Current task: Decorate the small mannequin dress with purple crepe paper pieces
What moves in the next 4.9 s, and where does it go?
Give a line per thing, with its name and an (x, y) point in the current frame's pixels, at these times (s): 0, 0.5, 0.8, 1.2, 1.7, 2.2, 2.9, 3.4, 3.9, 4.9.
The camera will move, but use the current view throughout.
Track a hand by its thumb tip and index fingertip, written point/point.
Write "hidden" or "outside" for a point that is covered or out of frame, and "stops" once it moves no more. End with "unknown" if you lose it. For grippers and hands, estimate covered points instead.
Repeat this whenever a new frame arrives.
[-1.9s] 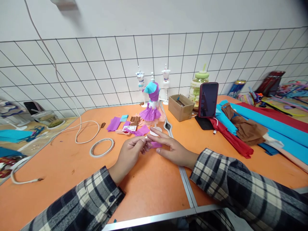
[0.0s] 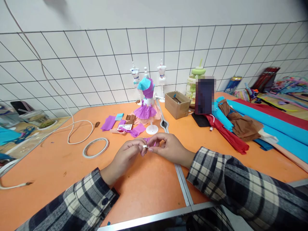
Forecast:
small white tape strip: (145, 147) (145, 147) (143, 145) (145, 147) (132, 136) (147, 148) (149, 146) (151, 149) (153, 143) (179, 100)
left hand: (144, 148)/(142, 157) (143, 148)/(142, 156) (142, 145)/(141, 154) (144, 147)/(143, 156) (128, 137)/(121, 148) (154, 149)/(152, 144) (151, 145)/(148, 147) (151, 153)/(148, 159) (145, 140)/(143, 147) (154, 145)/(152, 151)
right hand: (147, 149)/(147, 146) (150, 147)/(151, 148) (153, 143)/(149, 137) (150, 147)/(147, 146) (156, 143)/(154, 144) (152, 143)/(151, 144) (153, 144)/(152, 144) (155, 146)/(154, 148) (154, 142)/(152, 134) (184, 101)/(181, 100)

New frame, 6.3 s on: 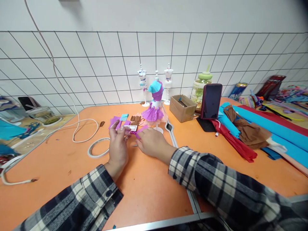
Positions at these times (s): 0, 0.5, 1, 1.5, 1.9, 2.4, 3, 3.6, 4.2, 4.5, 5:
purple crepe paper piece: (141, 130) (139, 135) (148, 152) (166, 151) (168, 150) (166, 147) (165, 146) (166, 148) (165, 150) (166, 151) (167, 154)
left hand: (124, 126)/(121, 121) (133, 127)/(127, 121) unknown
right hand: (135, 140)/(138, 137) (145, 136)/(144, 134) (155, 150)/(153, 150) (173, 150)/(168, 149) (176, 152)/(172, 154) (171, 154)/(169, 156) stops

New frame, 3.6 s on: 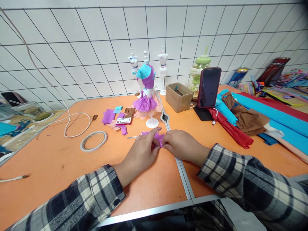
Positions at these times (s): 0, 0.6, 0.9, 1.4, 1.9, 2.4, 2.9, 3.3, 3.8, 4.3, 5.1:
purple crepe paper piece: (159, 139) (159, 140) (160, 142) (161, 145) (161, 145) (161, 145) (160, 146) (155, 142) (153, 142) (153, 143) (152, 145)
left hand: (156, 147)/(163, 129) (156, 147)/(162, 133) (156, 146)/(163, 134) (156, 146)/(162, 136) (156, 146)/(161, 136) (155, 145)/(163, 136) (155, 145)/(161, 133) (155, 143)/(160, 130) (152, 141)/(156, 126) (152, 143)/(157, 126) (153, 144)/(160, 132)
right hand: (164, 144)/(164, 147) (165, 143)/(165, 147) (164, 144)/(163, 146) (164, 144)/(165, 146) (165, 144)/(164, 146) (163, 144)/(163, 144) (165, 142)/(165, 144) (161, 142)/(160, 142) (161, 140)/(159, 141) (161, 141)/(159, 141) (161, 143)/(161, 145)

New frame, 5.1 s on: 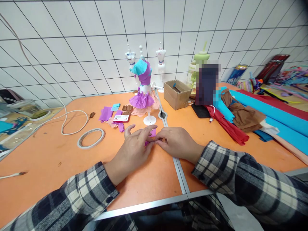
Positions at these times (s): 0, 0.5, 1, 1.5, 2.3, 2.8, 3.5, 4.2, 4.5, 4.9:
purple crepe paper piece: (149, 142) (162, 152) (156, 143) (151, 138) (154, 140) (151, 138) (154, 148) (154, 145) (152, 140) (153, 141)
left hand: (150, 142)/(156, 129) (161, 152)/(158, 132) (156, 142)/(152, 129) (150, 136)/(141, 130) (153, 139)/(145, 132) (152, 135)/(140, 130) (150, 147)/(151, 146) (149, 145)/(153, 140) (149, 139)/(144, 131) (149, 141)/(148, 134)
right hand: (158, 140)/(157, 142) (156, 133)/(153, 130) (157, 131)/(157, 133) (151, 140)/(154, 142) (150, 141)/(161, 143) (150, 137)/(153, 136) (154, 149)/(157, 147) (156, 145)/(157, 145) (159, 140)/(160, 144) (159, 141)/(160, 144)

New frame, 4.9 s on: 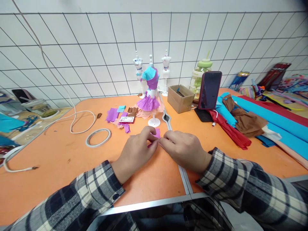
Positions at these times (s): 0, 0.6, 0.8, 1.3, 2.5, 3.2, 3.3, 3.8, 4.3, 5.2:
purple crepe paper piece: (158, 141) (151, 141) (152, 141) (160, 141) (152, 152) (150, 154) (150, 154) (153, 154) (157, 141) (159, 138)
left hand: (154, 141)/(153, 134) (155, 134)/(145, 128) (156, 135)/(146, 129) (159, 141)/(150, 132) (160, 148)/(152, 136) (158, 148)/(159, 139) (158, 149)/(160, 139) (159, 147)/(160, 139) (161, 145)/(154, 132) (157, 135)/(149, 123)
right hand: (164, 141)/(165, 145) (158, 136)/(158, 143) (158, 141)/(159, 143) (158, 143)/(162, 142) (159, 147)/(158, 146) (161, 148)/(158, 146) (161, 150)/(159, 149) (159, 145)/(160, 145) (161, 132)/(162, 133) (159, 136)/(158, 134)

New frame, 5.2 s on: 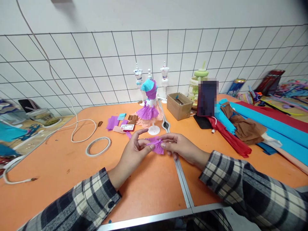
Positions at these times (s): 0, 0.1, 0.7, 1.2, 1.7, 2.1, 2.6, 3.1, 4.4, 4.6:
purple crepe paper piece: (158, 147) (159, 147) (162, 115) (158, 110) (154, 113) (155, 112) (156, 115) (154, 114) (157, 112) (156, 113)
left hand: (157, 144)/(149, 132) (157, 145)/(149, 132) (142, 119)/(133, 108) (151, 104)/(148, 101) (154, 106)/(147, 99) (156, 106)/(146, 98) (157, 108)/(148, 96) (154, 105)/(145, 99) (152, 108)/(149, 112) (153, 112)/(150, 112)
right hand: (159, 146)/(158, 143) (159, 142)/(158, 141) (163, 113)/(162, 111) (159, 108)/(158, 107) (156, 110)/(162, 107) (157, 109)/(165, 107) (157, 110)/(163, 106) (157, 110)/(160, 108) (158, 104)/(158, 99) (158, 105)/(157, 100)

